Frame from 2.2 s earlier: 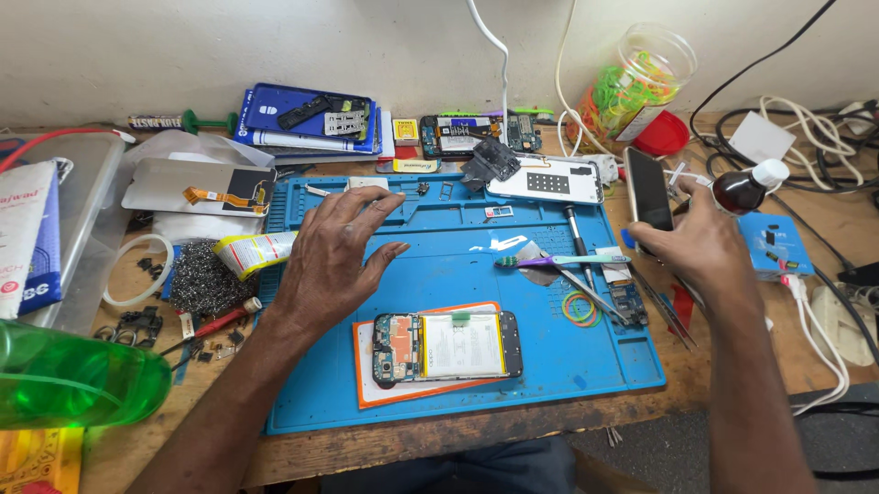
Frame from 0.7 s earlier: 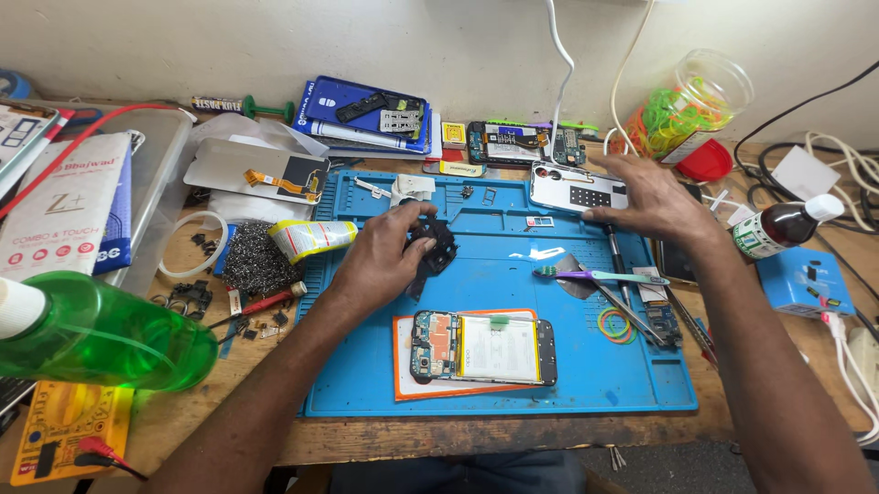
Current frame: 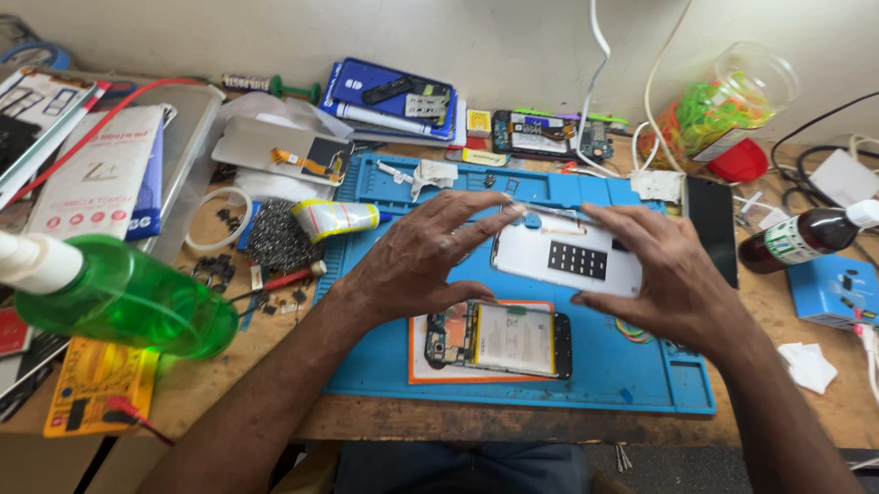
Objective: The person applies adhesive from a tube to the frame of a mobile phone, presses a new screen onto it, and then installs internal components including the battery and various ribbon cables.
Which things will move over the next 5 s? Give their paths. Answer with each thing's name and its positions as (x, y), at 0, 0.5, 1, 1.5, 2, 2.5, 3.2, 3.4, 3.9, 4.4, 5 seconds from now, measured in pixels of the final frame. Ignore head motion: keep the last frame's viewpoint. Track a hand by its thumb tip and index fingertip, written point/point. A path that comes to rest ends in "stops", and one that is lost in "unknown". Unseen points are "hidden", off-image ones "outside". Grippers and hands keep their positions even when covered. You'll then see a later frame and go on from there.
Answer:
white phone back cover: (566, 255) (515, 424) (497, 442) (497, 404) (525, 368) (522, 371) (521, 369) (527, 363) (531, 362) (503, 388) (502, 395)
opened phone with exposed battery: (499, 339) (499, 339) (494, 335) (519, 293) stops
flat white box with orange edges: (481, 347) (481, 347) (481, 347) (505, 303) stops
left hand: (489, 305)/(518, 209) (445, 425)/(459, 406) (420, 443)/(431, 424) (416, 403)/(431, 388) (455, 364)/(472, 348) (448, 370)/(467, 350) (447, 370)/(466, 350) (452, 364)/(467, 348) (461, 359)/(474, 346) (435, 367)/(470, 349) (483, 352)/(486, 306)
right hand: (583, 308)/(588, 206) (543, 464)/(539, 374) (518, 387)/(507, 302) (540, 344)/(543, 266) (520, 357)/(518, 335) (512, 350)/(516, 335) (509, 354)/(510, 338) (517, 340)/(523, 330) (519, 331)/(531, 328) (523, 323)/(535, 307) (533, 326)/(533, 308)

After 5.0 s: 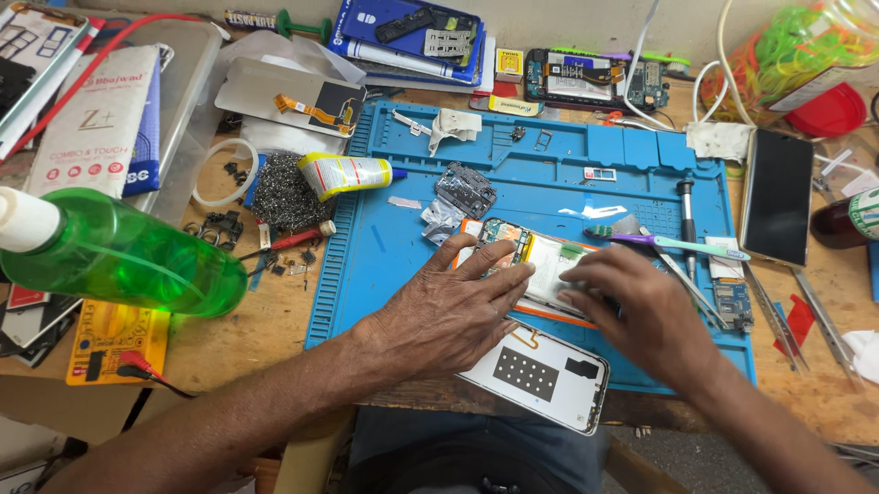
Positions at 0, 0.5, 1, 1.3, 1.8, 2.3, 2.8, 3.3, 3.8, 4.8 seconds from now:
left hand: (507, 328)/(512, 279) (509, 316)/(515, 280) (492, 306)/(515, 254) (488, 314)/(504, 258) (507, 335)/(537, 289) (530, 295)/(548, 260) (511, 286)/(547, 260) (480, 313)/(498, 284) (448, 387)/(467, 334) (463, 388)/(467, 333)
right hand: (564, 302)/(564, 283) (560, 336)/(564, 271) (554, 331)/(560, 282) (551, 330)/(552, 285) (564, 309)/(556, 283) (561, 315)/(557, 284) (565, 321)/(593, 258) (572, 391)/(571, 351) (546, 358)/(544, 345) (540, 347)/(546, 337)

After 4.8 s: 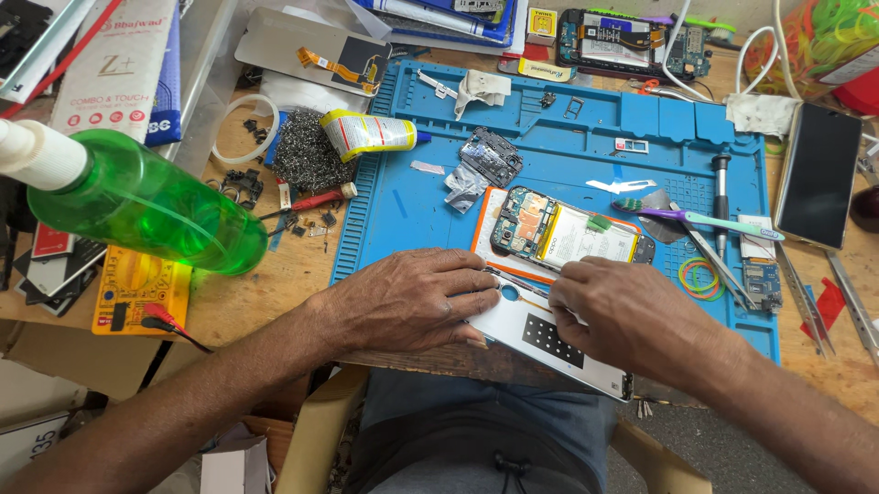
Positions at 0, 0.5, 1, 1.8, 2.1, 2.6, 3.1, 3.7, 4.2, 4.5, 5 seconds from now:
white phone back cover: (549, 338) (553, 335) (554, 336) (552, 343) (552, 343) (547, 346) (549, 344) (599, 303) (581, 315) (567, 318) (560, 322)
left hand: (482, 354)/(487, 300) (484, 351)/(490, 298) (484, 357)/(494, 302) (533, 292)/(549, 283) (542, 292)/(556, 284) (535, 283)/(525, 276) (478, 352)/(487, 333) (525, 285)/(507, 270) (510, 325)/(517, 284) (495, 291)/(520, 274) (513, 308)/(523, 241)
right hand: (560, 318)/(565, 309) (550, 315)/(540, 298) (551, 303)/(555, 294) (560, 305)/(569, 302) (555, 302)/(566, 300) (558, 310)/(566, 291) (567, 299)/(570, 281) (561, 261)/(568, 243) (558, 261)/(562, 229) (560, 257)/(559, 220) (557, 260)/(554, 222)

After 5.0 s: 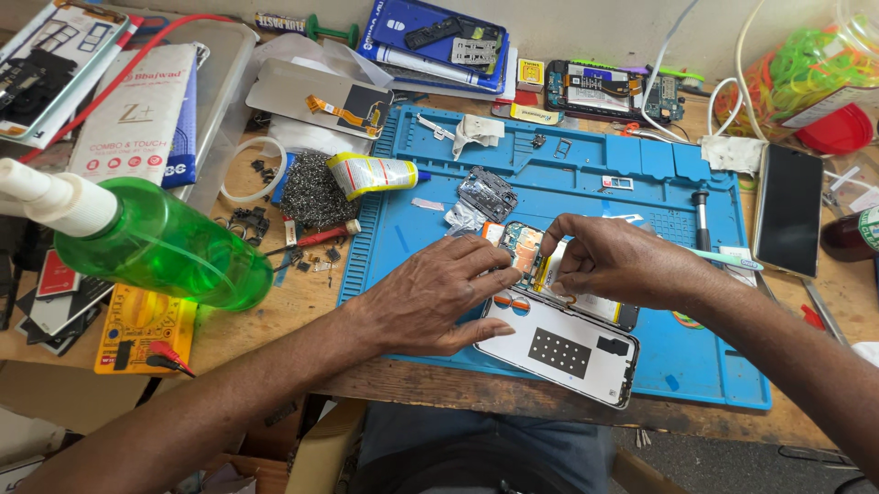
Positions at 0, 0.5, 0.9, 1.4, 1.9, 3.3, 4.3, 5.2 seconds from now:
black motherboard cover with foil flap: (482, 199) (482, 199) (482, 199) (482, 199) (482, 199) (482, 199) (482, 199) (538, 142)
left hand: (512, 336)/(518, 272) (510, 318)/(525, 277) (512, 317)/(520, 276) (502, 307)/(519, 271) (498, 308)/(520, 276) (490, 308)/(521, 271) (481, 278)/(509, 241) (516, 165)/(516, 155)
right hand: (550, 289)/(545, 254) (549, 283)/(542, 253) (553, 286)/(543, 251) (549, 285)/(543, 252) (548, 288)/(543, 255) (547, 287)/(542, 256) (557, 264)/(561, 241) (509, 207)/(520, 169)

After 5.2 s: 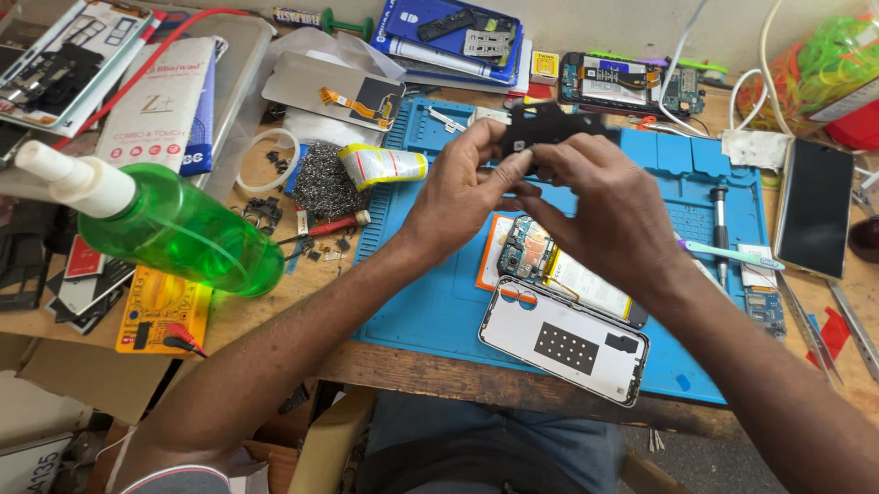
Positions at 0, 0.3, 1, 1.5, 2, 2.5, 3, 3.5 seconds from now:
black motherboard cover with foil flap: (549, 133) (562, 189) (617, 274) (546, 254) (543, 249) (540, 253) stops
left hand: (527, 157)/(527, 147) (535, 191)/(536, 195) (514, 194)/(512, 188) (508, 259)/(521, 207) (504, 272)/(536, 201) (506, 274)/(530, 219) stops
right hand: (519, 198)/(530, 160) (570, 184)/(572, 146) (660, 278)/(675, 250) (558, 240)/(555, 225) (552, 239)/(552, 222) (543, 252)/(552, 226) stops

